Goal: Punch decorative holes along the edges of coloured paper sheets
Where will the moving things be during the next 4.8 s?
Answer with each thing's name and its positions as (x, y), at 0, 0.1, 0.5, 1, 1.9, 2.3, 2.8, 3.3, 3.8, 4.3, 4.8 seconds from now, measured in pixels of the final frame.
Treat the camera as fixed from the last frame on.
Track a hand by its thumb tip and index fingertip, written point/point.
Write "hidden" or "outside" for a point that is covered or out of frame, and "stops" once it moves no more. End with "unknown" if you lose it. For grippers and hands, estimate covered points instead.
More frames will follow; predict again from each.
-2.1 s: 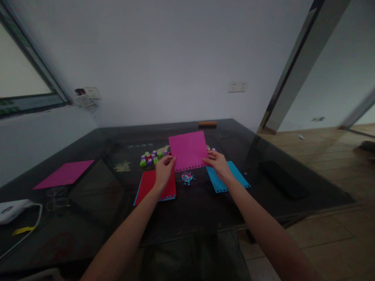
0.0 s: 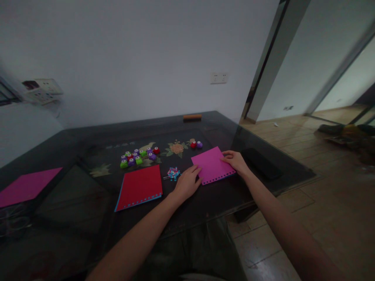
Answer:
left hand: (202, 178)/(203, 168) (202, 178)/(203, 169) (202, 178)/(203, 170) (202, 179)/(203, 171) (202, 179)/(203, 171) (202, 179)/(202, 170) (183, 163)/(187, 160) (126, 170)/(132, 168) (138, 182)/(137, 170) stops
right hand: (220, 159)/(222, 155) (220, 159)/(221, 155) (222, 159)/(223, 154) (223, 159)/(222, 155) (223, 160)/(222, 156) (223, 160)/(221, 157) (220, 154)/(219, 153) (162, 159)/(160, 159) (148, 175)/(155, 164) (150, 177)/(153, 163) (151, 174)/(152, 164)

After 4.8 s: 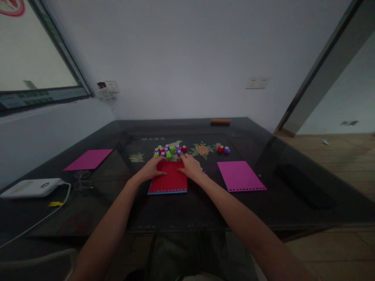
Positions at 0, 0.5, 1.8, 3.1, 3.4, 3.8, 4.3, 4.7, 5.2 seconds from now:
red paper sheet: (169, 176) (169, 176) (179, 142) (190, 144) (190, 146) (187, 143) (165, 133) (165, 132) (169, 133)
small purple craft punch: (179, 152) (179, 152) (179, 152) (179, 152) (179, 152) (179, 152) (179, 152) (181, 153) (187, 155)
left hand: (166, 173)/(167, 162) (163, 165)/(163, 165) (174, 153)/(172, 161) (185, 157)/(183, 164) (185, 159)/(183, 165) (182, 156)/(180, 162) (170, 146)/(170, 149) stops
right hand: (178, 169)/(180, 161) (181, 167)/(181, 162) (193, 146)/(192, 145) (207, 145)/(206, 145) (207, 146)/(206, 146) (213, 141)/(208, 147) (186, 156)/(186, 155) (178, 156)/(182, 152) (178, 156)/(182, 152)

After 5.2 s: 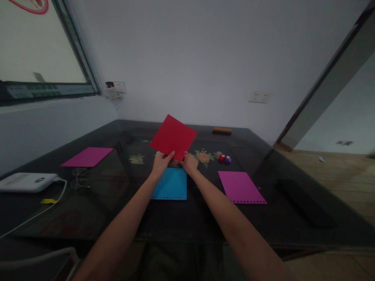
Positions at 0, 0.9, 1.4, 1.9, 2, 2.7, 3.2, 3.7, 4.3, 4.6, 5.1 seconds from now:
red paper sheet: (174, 138) (185, 146) (190, 148) (190, 148) (190, 148) (190, 148) (190, 148) (191, 149) stops
small purple craft punch: (189, 161) (205, 168) (205, 170) (204, 171) (204, 171) (205, 171) (205, 172) (204, 173) stops
left hand: (174, 152)/(175, 155) (188, 161)/(187, 160) (192, 164)/(191, 164) (192, 164)/(191, 165) (192, 164)/(191, 166) (192, 164)/(191, 165) (192, 164)/(191, 164) (194, 166)/(193, 167) (194, 168)/(192, 167) stops
right hand: (179, 161)/(183, 158) (202, 173)/(202, 164) (205, 171)/(203, 169) (205, 172)/(203, 169) (204, 172)/(202, 169) (204, 173)/(203, 169) (204, 173)/(202, 170) (202, 175)/(201, 170) (200, 176)/(199, 171) stops

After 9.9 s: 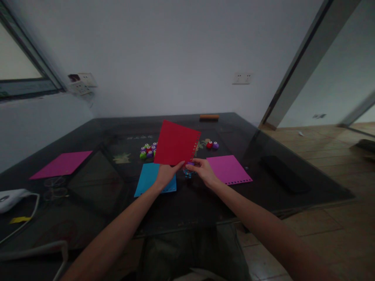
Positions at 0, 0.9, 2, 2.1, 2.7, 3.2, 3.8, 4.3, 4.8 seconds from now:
small purple craft punch: (190, 163) (189, 163) (189, 163) (189, 163) (187, 161) (185, 159) (181, 155) (185, 159) (198, 155)
left hand: (183, 161)/(181, 160) (182, 160)/(181, 159) (183, 161)/(182, 161) (183, 161)/(182, 161) (188, 163)/(187, 160) (180, 158)/(183, 158) (176, 157)/(180, 157) (181, 159)/(183, 159) (192, 155)/(191, 152)
right hand: (186, 166)/(185, 162) (185, 167)/(186, 160) (186, 169)/(186, 160) (186, 169)/(186, 160) (187, 162)/(186, 165) (194, 155)/(189, 160) (192, 165)/(190, 161) (194, 159)/(191, 159) (199, 159)/(193, 152)

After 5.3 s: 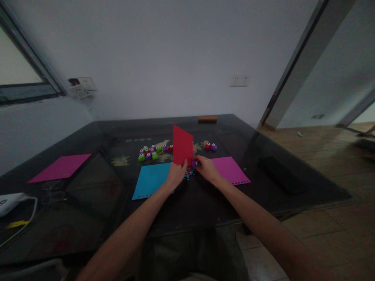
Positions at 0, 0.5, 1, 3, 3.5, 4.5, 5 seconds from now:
red paper sheet: (183, 146) (184, 145) (185, 147) (176, 143) (180, 147) (193, 148) (209, 148)
small purple craft punch: (195, 163) (195, 163) (195, 164) (220, 142) (222, 143) hidden hidden
left hand: (188, 160)/(189, 158) (188, 160)/(190, 164) (189, 161)/(190, 162) (182, 154)/(184, 153) (183, 156)/(180, 151) (186, 155)/(186, 150) (191, 159)/(192, 164)
right hand: (197, 166)/(192, 161) (195, 166)/(194, 162) (196, 167)/(193, 164) (217, 143)/(217, 140) (220, 145)/(220, 143) (217, 142)/(213, 145) (222, 150)/(221, 149)

